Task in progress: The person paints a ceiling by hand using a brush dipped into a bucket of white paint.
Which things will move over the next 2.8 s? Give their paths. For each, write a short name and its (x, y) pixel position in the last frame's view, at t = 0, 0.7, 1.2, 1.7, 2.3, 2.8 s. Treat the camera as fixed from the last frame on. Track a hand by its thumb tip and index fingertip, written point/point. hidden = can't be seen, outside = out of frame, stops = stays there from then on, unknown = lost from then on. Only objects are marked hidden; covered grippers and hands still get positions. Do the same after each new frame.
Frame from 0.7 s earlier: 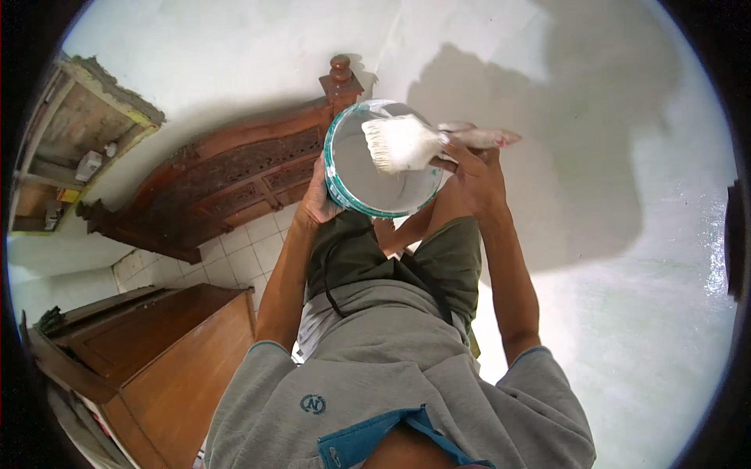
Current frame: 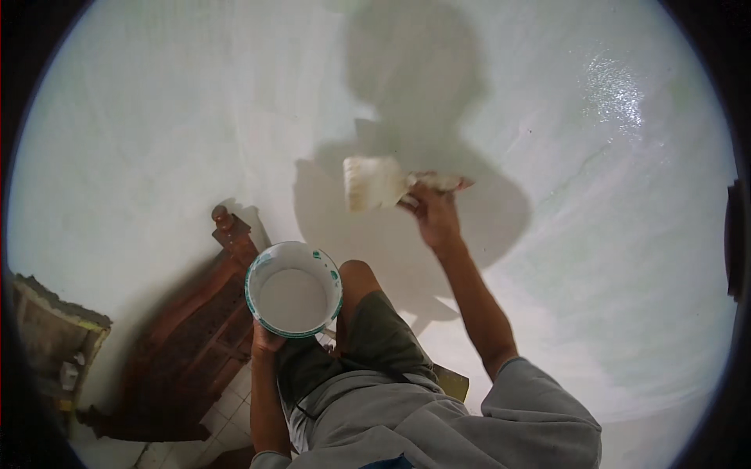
paintbrush with red-tipped handle: (399, 183) (449, 107) (463, 46) (427, 139) (414, 128) (427, 35)
right hand: (415, 185)/(417, 172) (448, 118)/(440, 106) (464, 60)/(458, 45) (421, 143)/(426, 144) (416, 132)/(412, 123) (433, 40)/(425, 28)

